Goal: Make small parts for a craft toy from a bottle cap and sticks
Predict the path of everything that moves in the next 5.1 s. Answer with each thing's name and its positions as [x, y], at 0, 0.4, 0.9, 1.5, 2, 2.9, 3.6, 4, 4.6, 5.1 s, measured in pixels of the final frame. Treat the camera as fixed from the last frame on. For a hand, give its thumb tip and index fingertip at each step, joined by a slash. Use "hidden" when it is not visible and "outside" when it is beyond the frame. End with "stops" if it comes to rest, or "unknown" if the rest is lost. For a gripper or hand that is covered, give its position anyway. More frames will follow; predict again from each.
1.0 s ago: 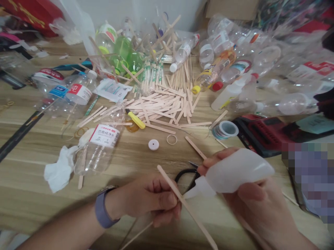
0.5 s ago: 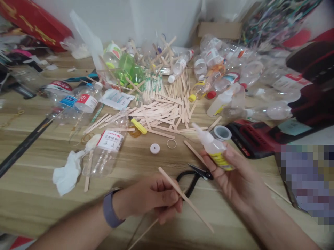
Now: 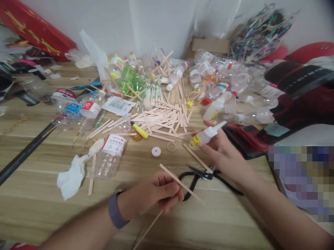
thin skewer with a flat stick fixed across its tip: [180, 183] [181, 184] [181, 184] [181, 181] [182, 180] [183, 181] [184, 184] [184, 187] [186, 194] [183, 196]
flat wooden craft stick with a hole: [197, 158] [197, 158] [197, 158] [196, 156] [187, 164] [180, 172] [178, 177] [178, 179] [176, 185] [175, 188]
left hand: [182, 185]/[180, 201] [182, 184]/[182, 200] [182, 184]/[183, 200] [183, 180]/[181, 197] [182, 176]/[180, 194] [182, 175]/[180, 194] [182, 177]/[177, 196] [182, 178]/[176, 198] [186, 182]/[174, 206] [188, 184]/[172, 200]
right hand: [197, 142]/[200, 123] [191, 141]/[193, 131] unknown

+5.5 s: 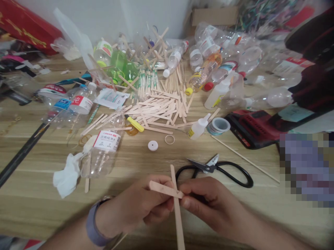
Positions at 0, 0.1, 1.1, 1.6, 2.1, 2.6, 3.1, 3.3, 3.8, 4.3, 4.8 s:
thin skewer with a flat stick fixed across its tip: [176, 202] [177, 202] [191, 226] [181, 193] [179, 189] stops
flat wooden craft stick with a hole: [169, 191] [169, 189] [184, 217] [177, 181] [179, 189] [179, 189] [184, 198] [185, 198] [186, 201] [184, 203] [182, 202]
left hand: [186, 189]/[168, 201] [185, 186]/[169, 200] [180, 211]/[190, 220] [172, 193]/[177, 188] [171, 193]/[178, 188] [173, 194]/[177, 186] [172, 194]/[177, 187] [175, 199]/[179, 190] [176, 196]/[179, 190] [177, 201]/[179, 195] [178, 198]/[179, 197]
right hand: [178, 202]/[179, 216] [178, 199]/[180, 215] [192, 217]/[188, 221] [191, 187]/[178, 175] [186, 190]/[174, 182] [184, 187]/[178, 187] [183, 188]/[184, 199] [187, 190]/[185, 203] [190, 194]/[183, 203] [187, 194]/[188, 207] [188, 191]/[188, 205]

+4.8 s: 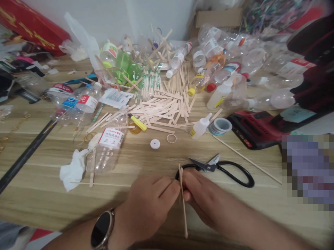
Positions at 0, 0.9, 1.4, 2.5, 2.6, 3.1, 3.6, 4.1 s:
thin skewer with a flat stick fixed across its tip: [181, 183] [159, 162] [184, 181] [184, 191] [185, 189] [184, 184] stops
flat wooden craft stick with a hole: [183, 198] [155, 163] [180, 171] [182, 186] [183, 183] [183, 185] [189, 192] [190, 189]
left hand: [179, 193]/[180, 193] [149, 163]/[165, 160] [173, 176]/[186, 178] [176, 183]/[186, 190] [175, 182]/[185, 189] [175, 179]/[180, 186] [181, 182]/[180, 190] [180, 183]/[181, 191]
right hand: [188, 188]/[188, 201] [194, 185]/[192, 193] [190, 181]/[186, 171] [189, 181]/[183, 185] [189, 181]/[182, 184] [194, 184]/[196, 189] [189, 179]/[191, 194] [188, 179]/[192, 195]

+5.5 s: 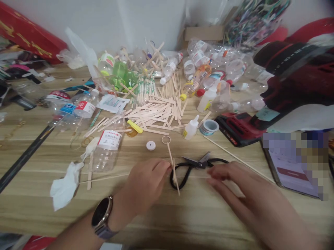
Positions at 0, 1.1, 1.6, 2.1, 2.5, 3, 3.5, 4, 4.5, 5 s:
flat wooden craft stick with a hole: [174, 172] [170, 168] [172, 175] [173, 179] [172, 177] [171, 173] [180, 179] [182, 179] [184, 182] [179, 175]
black scissors: [202, 164] [239, 165] [222, 160] [234, 154] [221, 157] [218, 167] [193, 190] [190, 194] [188, 196] [185, 195]
left hand: [169, 168]/[170, 170] [162, 166]/[165, 168] [163, 170]/[168, 170] [166, 174]/[169, 174] [166, 174]/[169, 172] [163, 169]/[165, 169] [165, 175]/[170, 170] [165, 176]/[170, 173] [166, 178]/[173, 175] [161, 175]/[169, 171]
right hand: [216, 180]/[215, 178] [220, 172]/[256, 147] [200, 165]/[237, 145] [241, 151]/[250, 146] [236, 159]/[231, 162] [211, 173]/[211, 150] [183, 198]/[180, 188] [181, 194]/[182, 185] [180, 187]/[181, 182] [177, 184]/[180, 177]

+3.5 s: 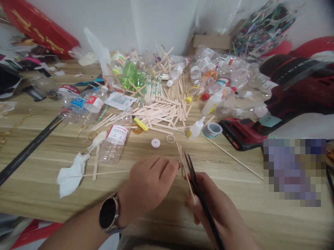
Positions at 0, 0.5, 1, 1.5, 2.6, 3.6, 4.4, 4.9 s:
black scissors: [196, 186] [193, 190] [192, 191] [189, 190] [205, 158] stops
left hand: [173, 169]/[176, 165] [171, 170]/[175, 168] [173, 172]/[178, 170] [167, 170]/[175, 167] [174, 171]/[180, 169] [171, 170]/[177, 170] [173, 169]/[177, 169] [173, 171]/[178, 172]
right hand: [187, 193]/[184, 184] [184, 189]/[185, 182] [184, 182]/[186, 178] [182, 179]/[183, 174] [183, 174]/[176, 156] [179, 174]/[171, 164] [187, 162]/[191, 172] [188, 163]/[194, 178]

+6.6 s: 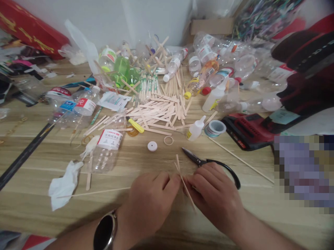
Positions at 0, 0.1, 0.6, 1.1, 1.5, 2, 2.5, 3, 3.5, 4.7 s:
thin skewer with a flat stick fixed across its tip: [180, 177] [180, 177] [180, 177] [178, 177] [179, 178] [178, 178] [177, 177] [178, 179] [179, 180] [161, 141]
flat wooden craft stick with a hole: [185, 186] [185, 186] [185, 186] [181, 182] [182, 184] [182, 184] [175, 172] [174, 174] [176, 179] [167, 141]
left hand: [168, 184]/[177, 182] [168, 185]/[177, 183] [168, 183]/[176, 185] [166, 178]/[175, 176] [169, 181]/[176, 180] [163, 181]/[176, 179] [165, 178]/[172, 178] [165, 182]/[173, 177] [166, 184]/[174, 176] [168, 144]/[171, 152]
right hand: [186, 176]/[191, 193] [187, 177]/[191, 193] [186, 177]/[190, 193] [183, 181]/[174, 163] [182, 188]/[171, 169] [181, 188]/[169, 171] [188, 166]/[180, 166] [184, 171]/[177, 178] [182, 173]/[177, 184] [177, 184]/[174, 195]

